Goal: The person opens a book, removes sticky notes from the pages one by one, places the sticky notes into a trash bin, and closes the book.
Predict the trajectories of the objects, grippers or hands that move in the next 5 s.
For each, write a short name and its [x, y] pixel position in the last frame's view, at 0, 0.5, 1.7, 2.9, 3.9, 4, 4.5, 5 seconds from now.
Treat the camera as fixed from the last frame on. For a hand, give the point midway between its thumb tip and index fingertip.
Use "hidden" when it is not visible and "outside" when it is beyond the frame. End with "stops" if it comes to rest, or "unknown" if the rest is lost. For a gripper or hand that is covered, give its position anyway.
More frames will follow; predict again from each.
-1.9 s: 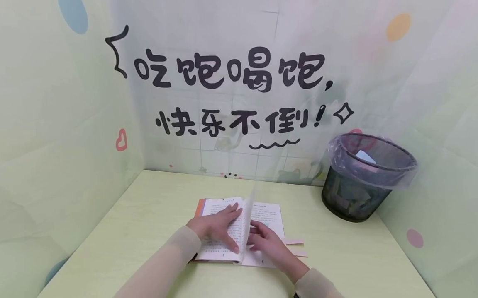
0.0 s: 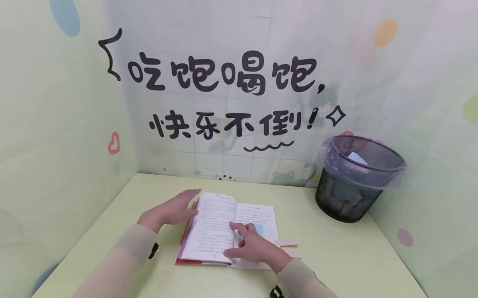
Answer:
blue square sticky note: [252, 233] [252, 233] [252, 233] [252, 235] [278, 195] [287, 183] [338, 148] hidden
left hand: [194, 202] [230, 227] stops
right hand: [220, 237] [221, 237] [247, 223] [255, 229] [284, 196] [293, 186] [344, 152] [371, 155]

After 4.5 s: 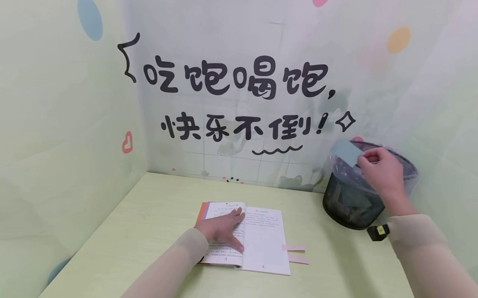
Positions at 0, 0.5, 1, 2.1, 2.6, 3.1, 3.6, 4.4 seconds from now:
pink sticky tab: [294, 248] [294, 248] [294, 248] [294, 248] [293, 247] [293, 245] [295, 237] [328, 187]
right hand: [354, 156] [381, 160] [356, 166] [287, 237] [290, 248] [291, 248] [295, 240] [324, 191]

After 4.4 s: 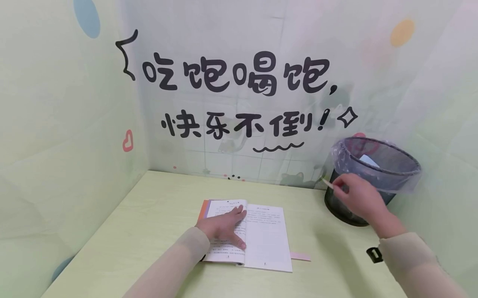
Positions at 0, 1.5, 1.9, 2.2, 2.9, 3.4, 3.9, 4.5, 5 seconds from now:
right hand: [326, 189] [331, 175] [291, 218] [283, 228] [278, 225] [267, 216] [258, 217] [246, 235] [231, 228]

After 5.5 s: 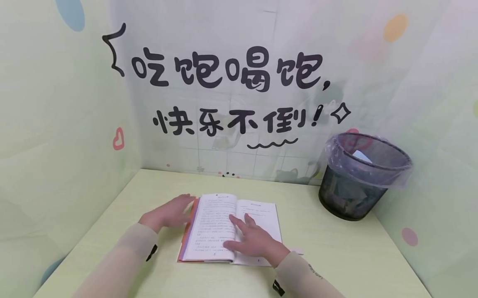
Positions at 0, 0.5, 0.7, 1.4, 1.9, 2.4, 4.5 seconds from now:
left hand: [190, 210] [229, 219] [229, 222] stops
right hand: [221, 228] [221, 228] [221, 228] [250, 217] [275, 217] [274, 222] [239, 226]

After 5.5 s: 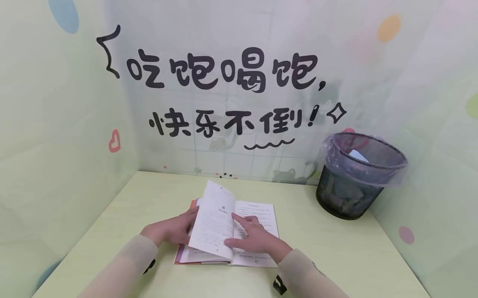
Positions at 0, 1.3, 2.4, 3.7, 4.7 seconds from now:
left hand: [199, 227] [225, 222] [230, 222] unknown
right hand: [222, 226] [220, 228] [269, 217] [267, 228] [265, 214]

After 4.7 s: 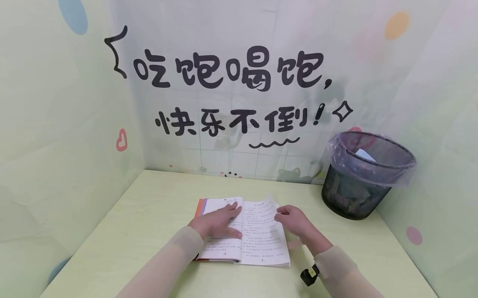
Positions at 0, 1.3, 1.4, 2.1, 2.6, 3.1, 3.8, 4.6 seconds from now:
right hand: [269, 213] [248, 215] [243, 217] [229, 223] [225, 226] [224, 228] [229, 228] [263, 220]

